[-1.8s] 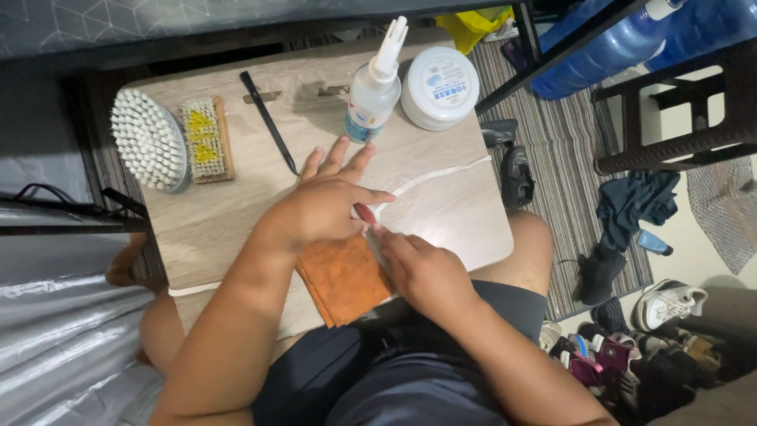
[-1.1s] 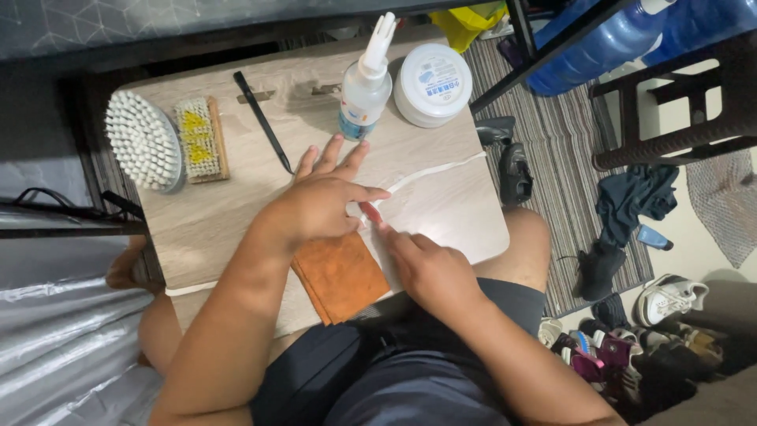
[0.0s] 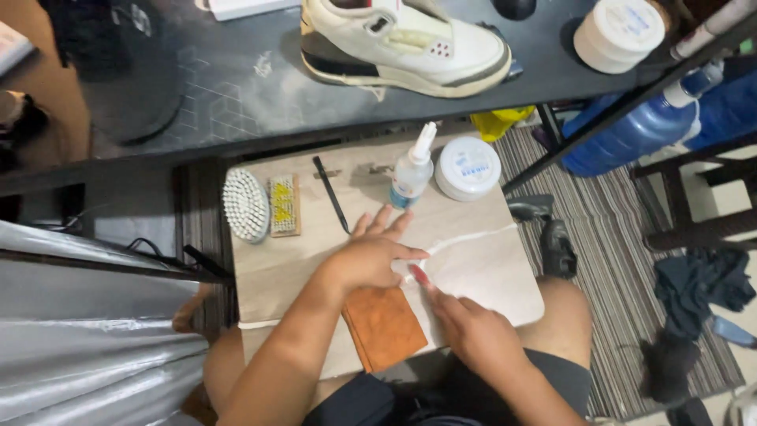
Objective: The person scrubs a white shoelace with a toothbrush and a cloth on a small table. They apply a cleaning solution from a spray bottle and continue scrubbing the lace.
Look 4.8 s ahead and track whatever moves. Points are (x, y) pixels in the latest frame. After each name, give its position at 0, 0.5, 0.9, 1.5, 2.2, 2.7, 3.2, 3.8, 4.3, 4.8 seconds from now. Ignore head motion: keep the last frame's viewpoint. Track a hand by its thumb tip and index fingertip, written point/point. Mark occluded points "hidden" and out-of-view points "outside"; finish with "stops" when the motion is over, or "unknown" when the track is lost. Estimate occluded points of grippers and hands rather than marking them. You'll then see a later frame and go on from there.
red toothbrush: (425, 282) (418, 280) (435, 300) (421, 283) (424, 285) (441, 305) (421, 283) (434, 297) (412, 285) (432, 304)
right hand: (444, 319)/(436, 297) (432, 311)/(426, 290) (451, 337)/(441, 312) (434, 310)/(426, 288) (437, 313)/(432, 296) (458, 339)/(450, 315) (435, 313)/(426, 290) (445, 329)/(441, 312) (422, 314)/(419, 302) (450, 337)/(441, 317)

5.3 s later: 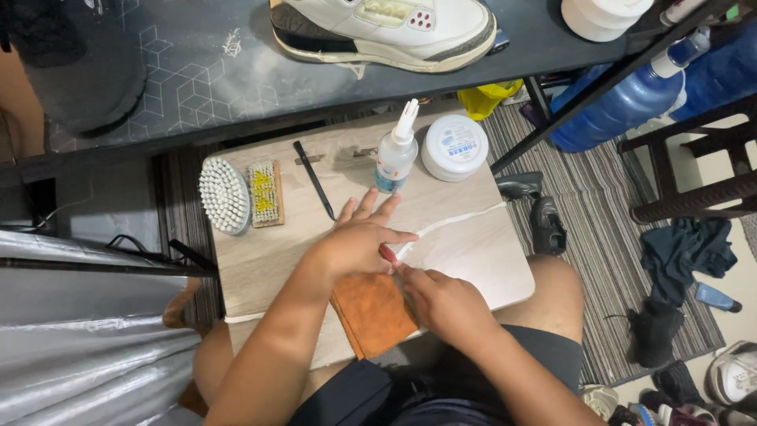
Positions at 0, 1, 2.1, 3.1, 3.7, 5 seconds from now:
red toothbrush: (395, 262) (416, 267) (436, 280) (454, 273) (448, 259) (420, 247)
left hand: (386, 272)/(413, 238) (389, 272)/(412, 238) (386, 270)/(414, 235) (395, 264)/(418, 226) (406, 257)/(428, 234) (407, 258)/(421, 233)
right hand: (410, 291)/(401, 265) (429, 299)/(424, 281) (452, 314)/(444, 288) (470, 308)/(465, 281) (464, 284)/(459, 264) (440, 268)/(432, 253)

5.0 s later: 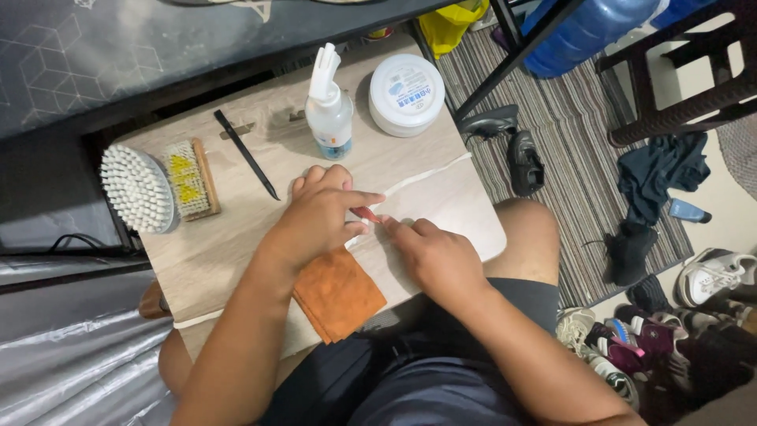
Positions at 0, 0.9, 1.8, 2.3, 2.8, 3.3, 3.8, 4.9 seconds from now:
red toothbrush: (375, 220) (397, 233) (382, 218) (372, 226) (366, 234) (356, 251) (358, 243) (350, 243)
folded orange cloth: (336, 293) (334, 271) (317, 251) stops
left hand: (364, 232)/(379, 203) (344, 240)/(339, 219) (349, 260)/(320, 225) (346, 260)/(318, 227) (346, 260)/(317, 227) (346, 260)/(317, 226) (353, 263)/(320, 227) (352, 266)/(324, 227)
right hand: (397, 242)/(389, 226) (417, 261)/(408, 239) (403, 243)/(397, 228) (394, 254)/(386, 237) (389, 259)/(379, 244) (381, 268)/(370, 260) (374, 266)/(371, 254) (370, 282)/(361, 256)

